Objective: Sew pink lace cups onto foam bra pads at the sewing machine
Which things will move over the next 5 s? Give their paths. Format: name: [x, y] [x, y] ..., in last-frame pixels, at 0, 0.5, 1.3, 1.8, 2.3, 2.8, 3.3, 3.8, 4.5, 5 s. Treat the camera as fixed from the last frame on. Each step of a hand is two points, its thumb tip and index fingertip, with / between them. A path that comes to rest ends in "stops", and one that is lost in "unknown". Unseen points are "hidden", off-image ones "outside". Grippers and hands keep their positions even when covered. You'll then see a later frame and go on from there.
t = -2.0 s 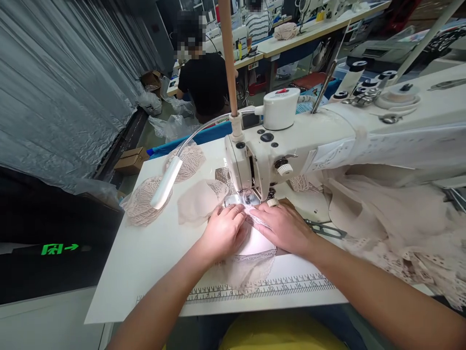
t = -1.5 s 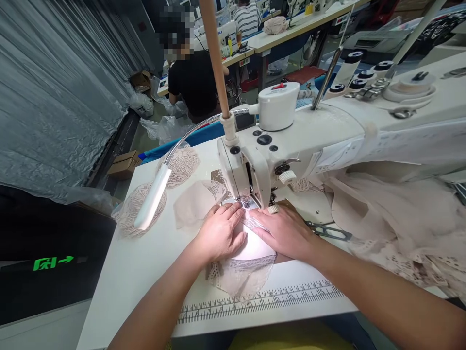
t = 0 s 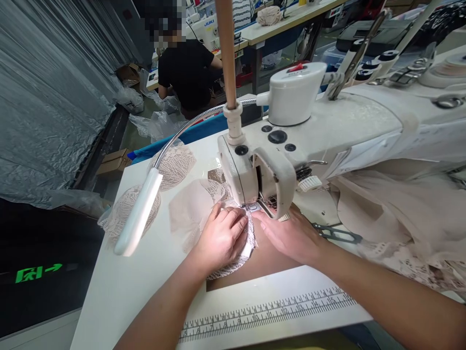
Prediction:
foam bra pad with pink lace cup: [234, 243] [230, 240] [228, 238] [227, 235] [224, 227] [222, 219] [221, 216] stops
right hand: [267, 218]/[255, 217] [265, 220]/[258, 224] [265, 218]/[258, 222] [264, 218]/[259, 223] [262, 219]/[253, 219] [263, 225]/[251, 224] [267, 221]/[253, 217] [269, 228]/[255, 229] [271, 233]/[254, 233] [271, 236]/[255, 236]

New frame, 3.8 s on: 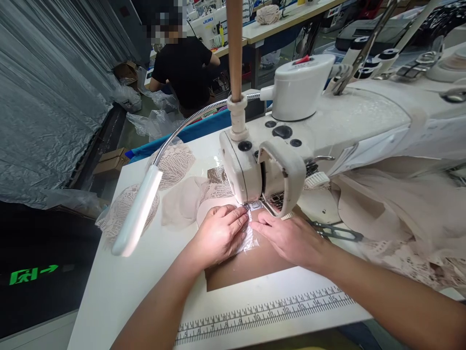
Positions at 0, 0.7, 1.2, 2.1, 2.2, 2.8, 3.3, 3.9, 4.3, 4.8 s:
foam bra pad with pink lace cup: [222, 214] [222, 212] [222, 213] [216, 203] [215, 203] [226, 224] [224, 224] [226, 224] [223, 223] [223, 218]
left hand: [246, 233]/[250, 219] [248, 233]/[248, 214] [247, 234]/[251, 219] [241, 221]/[243, 216] [241, 221]/[243, 216] [250, 238]/[246, 225] [253, 253]/[249, 237] [251, 239]/[250, 237] [252, 235]/[252, 225] [249, 234]/[251, 220]
right hand: [270, 227]/[255, 228] [272, 232]/[255, 232] [272, 235]/[256, 235] [269, 219]/[253, 217] [269, 219]/[254, 217] [271, 217]/[258, 216] [270, 231]/[262, 233] [263, 237]/[262, 243] [265, 237]/[264, 243] [265, 230]/[264, 237]

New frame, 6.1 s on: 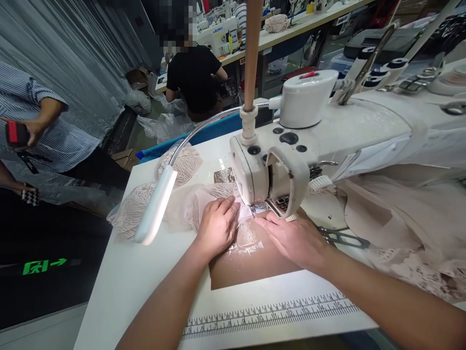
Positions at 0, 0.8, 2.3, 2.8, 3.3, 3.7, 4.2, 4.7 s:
foam bra pad with pink lace cup: [218, 202] [238, 246] [251, 287] [252, 290] [254, 297] [254, 290] stops
black thread snips: [345, 238] [314, 234] [271, 244] [268, 246] [265, 246] [266, 242] [264, 236] [265, 245]
left hand: [236, 218]/[239, 207] [246, 271]/[260, 268] [251, 251]/[256, 246] [255, 252]/[255, 252] [258, 256]/[260, 251] [238, 256]/[240, 240] [253, 250]/[253, 252] [253, 254]/[254, 253]
right hand: [274, 225]/[258, 221] [322, 237]/[310, 233] [262, 244]/[248, 234] [261, 248]/[250, 243] [255, 250]/[247, 237] [258, 246]/[256, 248] [261, 242]/[254, 233] [258, 249]/[251, 247]

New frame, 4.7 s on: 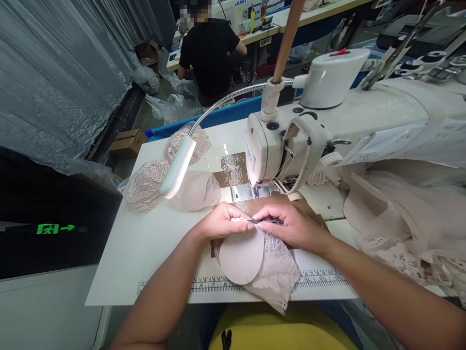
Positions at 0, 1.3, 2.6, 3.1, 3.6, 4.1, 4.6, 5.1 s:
foam bra pad with pink lace cup: [252, 260] [253, 267] [263, 270] [259, 268] [260, 267] [261, 272] [261, 275] [263, 270]
left hand: [254, 228]/[254, 229] [256, 235]/[253, 230] [258, 226]/[259, 226] [256, 229]/[257, 230] [255, 230]/[248, 238] [261, 239]/[238, 241] [262, 242]/[240, 243] [241, 239]/[234, 239]
right hand: [259, 224]/[252, 223] [253, 226]/[247, 213] [266, 222]/[258, 218] [258, 225]/[252, 226] [256, 227]/[250, 227] [253, 232]/[252, 231] [253, 231]/[254, 232] [261, 220]/[259, 209]

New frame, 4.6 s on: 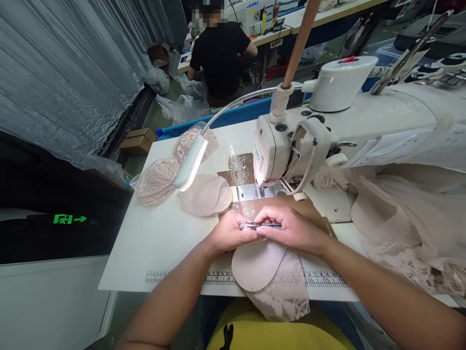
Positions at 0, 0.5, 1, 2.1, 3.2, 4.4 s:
foam bra pad with pink lace cup: [265, 268] [266, 264] [288, 268] [290, 268] stops
foam bra pad with pink lace cup: [208, 194] [208, 194] [211, 223] [219, 249] [231, 250] [226, 241]
black thread snips: [265, 225] [277, 216] [276, 251] [263, 208] [262, 211] [259, 213]
left hand: [267, 240]/[245, 240] [246, 235]/[239, 236] [224, 198]/[223, 194] [247, 221]/[244, 223] [229, 234]/[231, 227] [246, 216]/[247, 218]
right hand: [258, 228]/[258, 230] [267, 218]/[264, 209] [292, 248]/[290, 257] [255, 210]/[248, 208] [250, 219]/[255, 224] [252, 215]/[248, 212]

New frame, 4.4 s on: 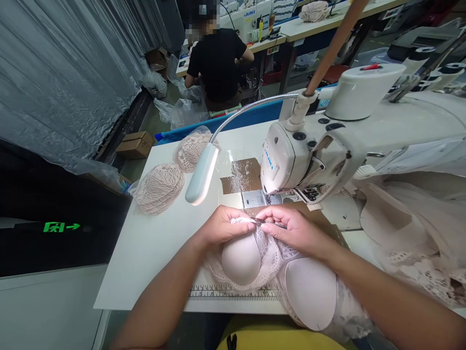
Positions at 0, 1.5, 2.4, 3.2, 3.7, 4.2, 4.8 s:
foam bra pad with pink lace cup: [242, 259] [201, 270] hidden hidden hidden hidden hidden
black thread snips: [269, 223] hidden [359, 239] outside outside [439, 262] [233, 275]
pink lace and mesh cup piece: hidden hidden hidden [391, 223] outside [187, 294] [204, 269]
left hand: [257, 226]/[256, 227] [195, 247]/[195, 250] [191, 211]/[187, 196] [389, 202]/[374, 207] outside [171, 260]/[184, 254] [225, 303]/[237, 291]

